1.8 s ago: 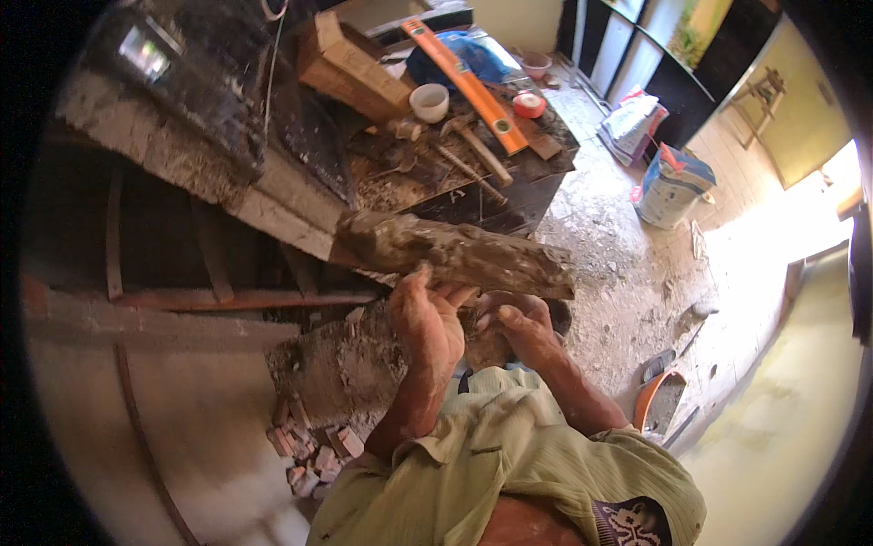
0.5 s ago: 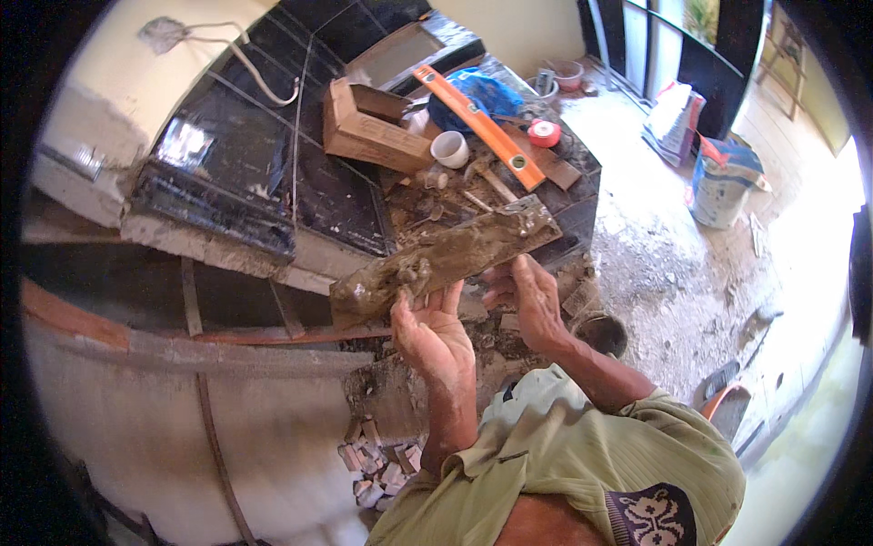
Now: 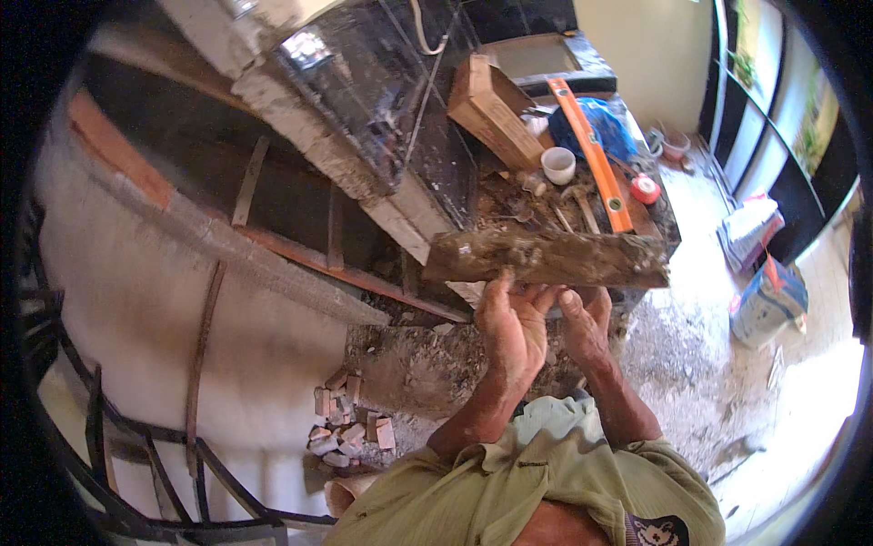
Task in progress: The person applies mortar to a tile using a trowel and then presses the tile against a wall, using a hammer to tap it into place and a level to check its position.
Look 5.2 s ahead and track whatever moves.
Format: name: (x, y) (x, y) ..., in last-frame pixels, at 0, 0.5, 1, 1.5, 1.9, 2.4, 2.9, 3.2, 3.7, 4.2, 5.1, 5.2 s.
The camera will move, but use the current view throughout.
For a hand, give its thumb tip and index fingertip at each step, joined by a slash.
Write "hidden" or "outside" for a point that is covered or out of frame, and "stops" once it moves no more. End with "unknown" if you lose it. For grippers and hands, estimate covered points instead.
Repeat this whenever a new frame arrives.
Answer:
narrow black tile with mortar backing: (546, 258) (566, 250) (568, 248) (532, 244) (511, 265) (478, 289) (468, 301) (460, 305) (446, 304) (460, 295) stops
left hand: (505, 273)/(518, 253) (524, 268)/(540, 246) (513, 271)/(522, 245) (524, 286)/(510, 251) (513, 314)/(495, 272) (431, 323)/(453, 276) (429, 336)/(453, 295) (434, 349)/(457, 309) (434, 351)/(453, 315) (438, 326)/(444, 306) (453, 310)/(449, 308) (453, 309)/(448, 307)
right hand: (568, 296)/(568, 263) (579, 289)/(580, 254) (583, 287)/(576, 248) (585, 268)/(559, 249) (577, 267)/(547, 253) (537, 278)/(512, 275) (521, 289)/(497, 276) (512, 286)/(487, 268) (491, 284)/(464, 266) (492, 275)/(472, 267) (481, 278)/(464, 280) (479, 279)/(462, 281)

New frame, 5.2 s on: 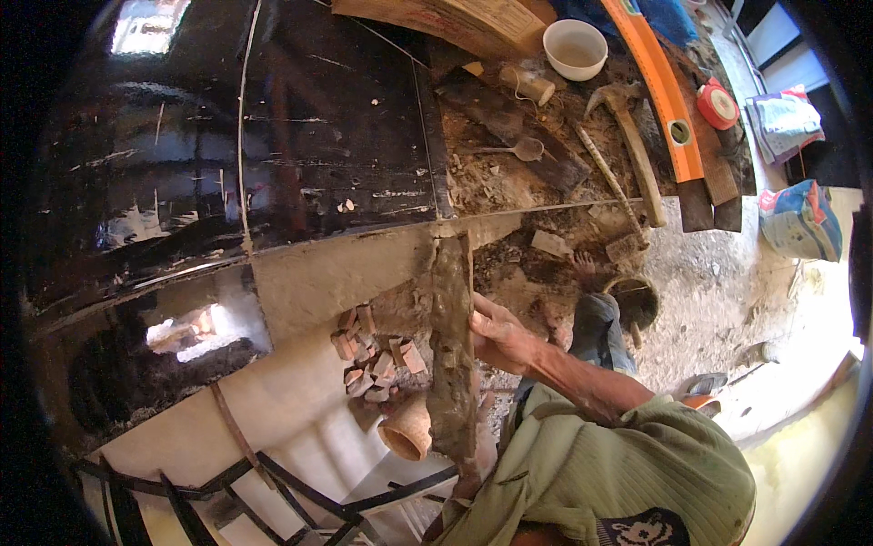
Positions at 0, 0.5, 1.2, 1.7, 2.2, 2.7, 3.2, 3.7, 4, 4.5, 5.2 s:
narrow black tile with mortar backing: (453, 344) (450, 347) (436, 345) (418, 330) (392, 322) (374, 323) (375, 293) (371, 269) (370, 243) (369, 233) (362, 236)
left hand: (448, 405)/(441, 369) (444, 407)/(438, 372) (435, 414)/(431, 379) (426, 407)/(421, 376) (396, 381)/(402, 362) (372, 357)/(387, 350) (359, 337)/(383, 337) (359, 313)/(382, 316) (367, 293)/(382, 298) (359, 308)/(285, 313) (365, 254)/(289, 287)
right hand: (476, 314)/(449, 293) (473, 316)/(450, 301) (451, 299)/(441, 294) (425, 280)/(428, 289) (413, 256)/(420, 283) (408, 242)/(417, 266) (422, 264)/(428, 267) (423, 268)/(429, 216) (424, 270)/(425, 212) stops

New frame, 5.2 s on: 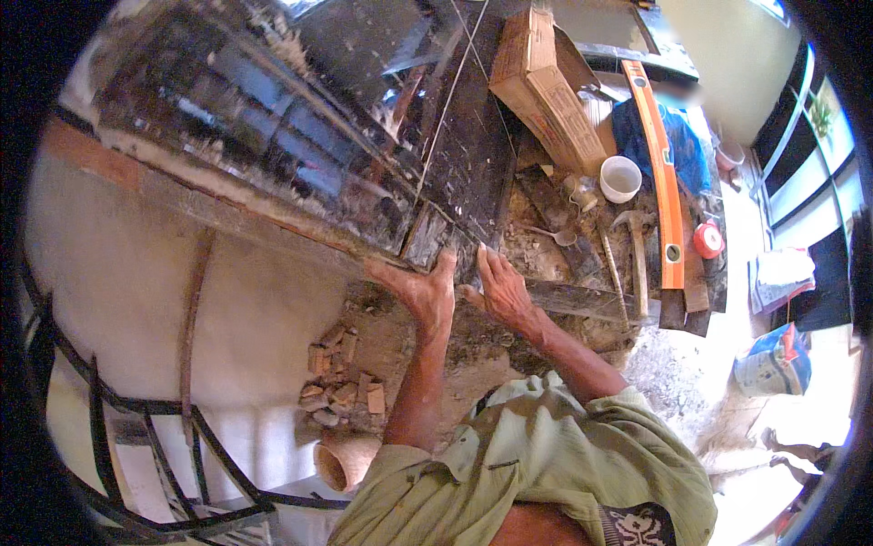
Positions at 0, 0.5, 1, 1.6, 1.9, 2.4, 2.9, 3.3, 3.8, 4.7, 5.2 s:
narrow black tile with mortar backing: (439, 243) (428, 256) (428, 257) (421, 258) (416, 265) (405, 280) (404, 296) (407, 300) (407, 293) (423, 259) (429, 273)
left hand: (443, 251)/(371, 249) (434, 256)/(370, 255) (434, 252)/(376, 247) (421, 252)/(356, 251) (405, 259)/(351, 256) (399, 284)/(371, 273) (390, 313)/(366, 305) (392, 324)/(370, 316) (394, 309)/(372, 303) (422, 277)/(393, 249) (436, 255)/(370, 247)
right hand: (466, 290)/(485, 246) (462, 297)/(479, 251) (464, 299)/(479, 250) (461, 294)/(478, 249) (486, 303)/(503, 279) (479, 275)/(464, 291) (486, 284)/(487, 284) (480, 288)/(481, 288) (478, 286)/(480, 283) stops

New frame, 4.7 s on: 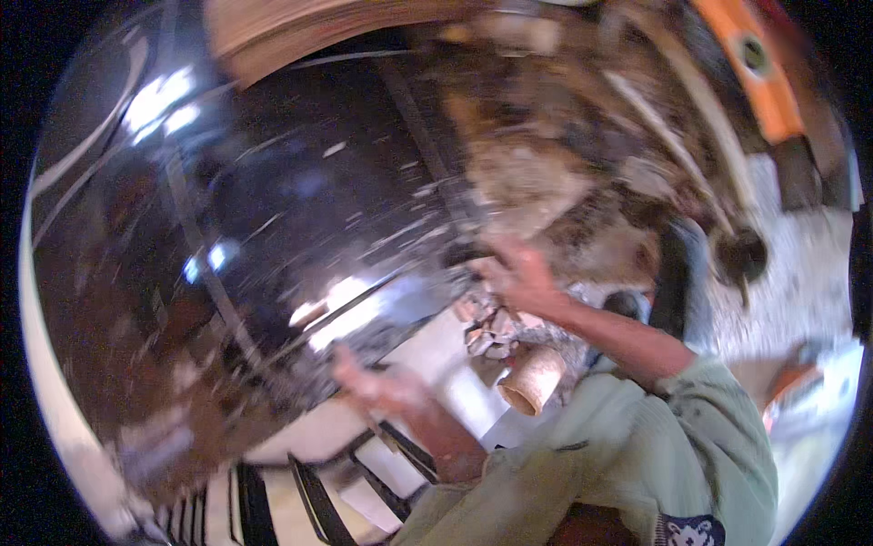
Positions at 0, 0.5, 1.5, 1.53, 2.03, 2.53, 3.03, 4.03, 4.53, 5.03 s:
narrow black tile with mortar backing: (375, 317) (397, 316) (387, 334) (389, 332) (382, 330) (393, 300) (369, 296) (391, 298) (392, 300) (395, 305)
claw hammer with wooden handle: (698, 98) (698, 98) (698, 98) (698, 98) (698, 98) (698, 98) (677, 77) (708, 122) (373, 438) (305, 451)
left hand: (365, 374)/(336, 343) (359, 343)/(318, 361) (390, 324)/(357, 343) (393, 322)/(360, 341) (400, 314)/(368, 326) (404, 294)/(385, 308) (381, 299)/(349, 327) (409, 302)/(369, 327) (407, 304)/(361, 327) (412, 300)/(370, 317)
right hand: (479, 267)/(479, 242) (481, 263)/(483, 244) (458, 280)/(463, 254) (459, 279)/(465, 253) (419, 283)/(421, 258) (455, 261)/(467, 219) (712, 172)/(720, 145) (687, 118)/(687, 84) (276, 503)/(286, 460) (257, 508)/(255, 477)

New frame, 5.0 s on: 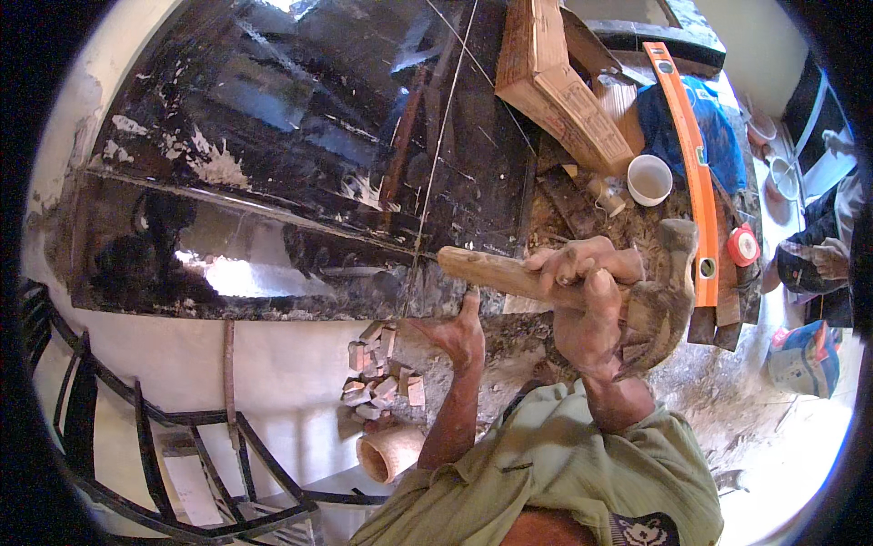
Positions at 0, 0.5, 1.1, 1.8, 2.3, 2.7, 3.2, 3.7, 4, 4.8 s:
narrow black tile with mortar backing: (450, 291) (444, 293) (449, 297) (440, 301) (455, 287) (459, 278) (466, 273) (473, 265) stops
claw hammer with wooden handle: (573, 284) (563, 280) (624, 290) (579, 286) (586, 280) (578, 290) (584, 287) (642, 327) (618, 313) (567, 312)
left hand: (471, 293)/(415, 289) (471, 293)/(415, 289) (467, 291)/(418, 281) (462, 297)/(415, 290) (475, 290)/(429, 282) (480, 291)/(425, 287) (484, 286)/(415, 293) (489, 273)/(418, 283) stops
right hand: (598, 280)/(589, 269) (588, 270)/(572, 261) (637, 280)/(625, 264) (589, 274)/(575, 262) (608, 267)/(593, 252) (603, 282)/(591, 257) (617, 279)/(601, 256) (669, 312)/(656, 298) (655, 315)/(642, 282) (604, 314)/(580, 287)

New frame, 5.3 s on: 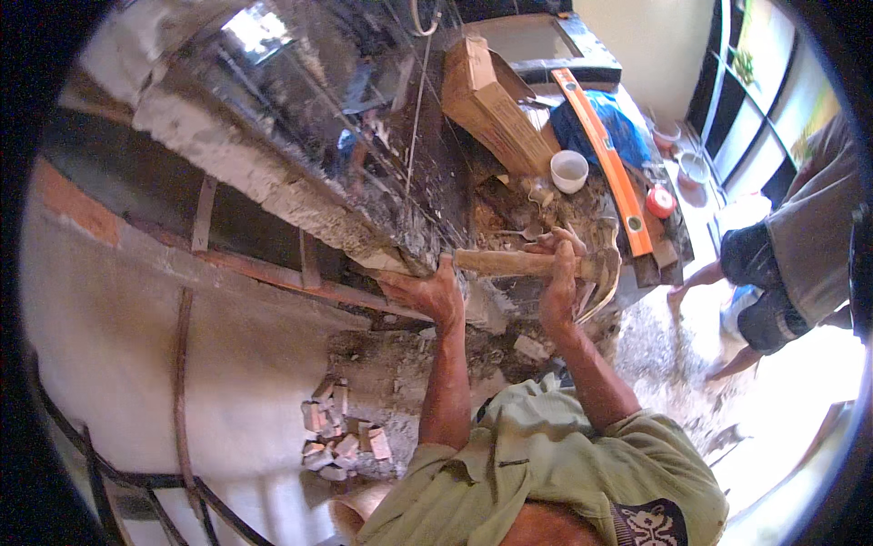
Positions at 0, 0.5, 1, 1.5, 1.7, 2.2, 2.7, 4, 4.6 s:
narrow black tile with mortar backing: (426, 243) (423, 252) (421, 252) (425, 255) (425, 254) (426, 252) (421, 239) (430, 245) (428, 261)
claw hammer with wooden handle: (543, 265) (559, 290) (532, 280) (529, 276) (527, 278) (534, 270) (531, 243) (562, 233) (602, 249)
left hand: (442, 256)/(375, 268) (436, 251)/(369, 264) (437, 252)/(369, 269) (439, 252)/(370, 270) (440, 253)/(371, 269) (440, 258)/(373, 272) (445, 257)/(370, 268) (447, 260)/(378, 270) (454, 292)/(376, 288)
right hand: (568, 247)/(557, 234) (570, 278)/(559, 275) (543, 263)/(538, 262) (542, 259)/(535, 259) (538, 261)/(532, 262) (554, 250)/(543, 247) (565, 223)/(546, 209) (574, 208)/(574, 207) (586, 227)/(589, 229)

